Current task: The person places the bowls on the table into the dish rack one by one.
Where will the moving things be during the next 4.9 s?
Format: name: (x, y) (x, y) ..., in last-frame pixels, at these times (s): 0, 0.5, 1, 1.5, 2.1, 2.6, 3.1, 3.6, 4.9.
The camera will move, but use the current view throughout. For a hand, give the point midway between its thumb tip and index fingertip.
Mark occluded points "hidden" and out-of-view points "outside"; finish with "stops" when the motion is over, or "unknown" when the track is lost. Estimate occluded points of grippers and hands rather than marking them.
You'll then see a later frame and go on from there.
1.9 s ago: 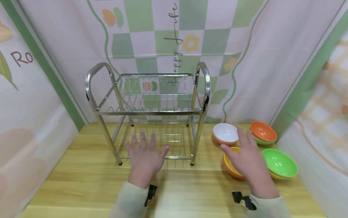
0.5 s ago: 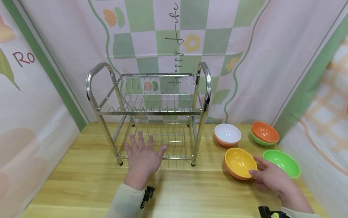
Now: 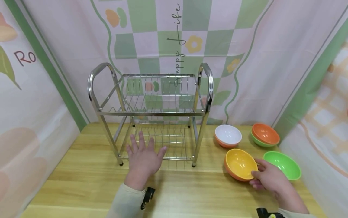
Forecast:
yellow bowl: (241, 164) (241, 165) (246, 161) (247, 160) (242, 160) (232, 162) (221, 163) (209, 165) (198, 168)
left hand: (166, 141) (166, 142) (167, 143) (168, 141) (171, 141) (180, 143) (186, 146) (190, 151) (195, 162)
right hand: (261, 165) (262, 165) (267, 162) (268, 159) (263, 159) (252, 160) (240, 160) (229, 160) (218, 162)

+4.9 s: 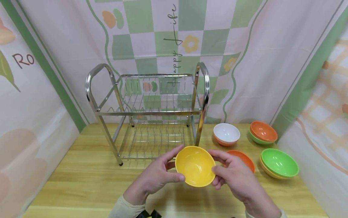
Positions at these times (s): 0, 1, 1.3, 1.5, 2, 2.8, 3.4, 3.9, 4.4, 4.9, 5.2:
yellow bowl: (195, 166) (193, 165) (192, 164) (191, 164) (187, 163) (165, 147) (161, 145) (159, 145) stops
left hand: (193, 160) (190, 157) (189, 157) (188, 157) (184, 155) (162, 144) (158, 143) (156, 142) stops
right hand: (215, 160) (213, 159) (212, 159) (211, 159) (211, 156) (215, 137) (206, 131) (203, 132) (201, 139) stops

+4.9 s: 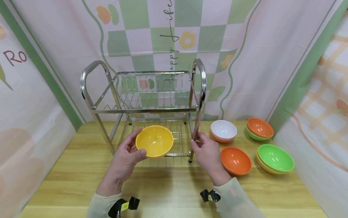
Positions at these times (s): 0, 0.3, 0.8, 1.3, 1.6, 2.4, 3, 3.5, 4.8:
yellow bowl: (154, 141) (155, 141) (155, 139) (159, 130) (162, 126) (164, 121) (167, 120) (170, 120) (177, 120)
left hand: (152, 139) (152, 138) (152, 137) (158, 127) (163, 123) (172, 113) (177, 115) (181, 118) (187, 119)

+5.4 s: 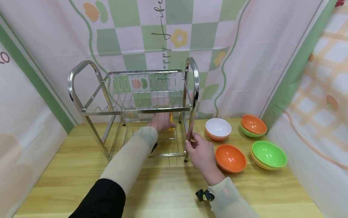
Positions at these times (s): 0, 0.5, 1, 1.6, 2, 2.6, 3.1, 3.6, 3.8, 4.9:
left hand: (182, 123) (182, 123) (182, 122) (187, 113) (184, 117) (197, 123) (199, 125) stops
right hand: (193, 137) (193, 137) (193, 137) (193, 137) (193, 137) (193, 137) (194, 137) (194, 137) (194, 137) (218, 131)

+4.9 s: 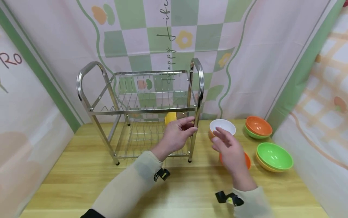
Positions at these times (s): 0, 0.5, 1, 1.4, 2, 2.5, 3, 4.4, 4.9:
orange bowl: (237, 160) (237, 160) (237, 160) (237, 160) (237, 160) (235, 160) (235, 159) (229, 157) (227, 158)
right hand: (222, 132) (255, 144) (257, 152) (256, 157) (256, 158) (255, 158) (253, 157) (249, 156) (247, 157)

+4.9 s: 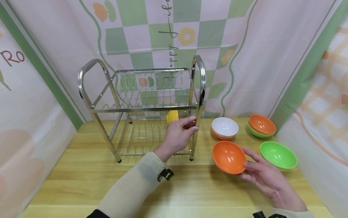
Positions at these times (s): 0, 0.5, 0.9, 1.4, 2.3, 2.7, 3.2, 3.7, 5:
orange bowl: (229, 157) (225, 159) (224, 160) (222, 159) (207, 163) (204, 163) (202, 164) (200, 163) (155, 139)
left hand: (206, 123) (206, 122) (206, 123) (192, 136) (202, 157) (201, 159) (199, 159) (197, 159) (153, 140)
right hand: (250, 156) (245, 157) (244, 157) (243, 156) (228, 158) (224, 158) (224, 158) (221, 157) (211, 118)

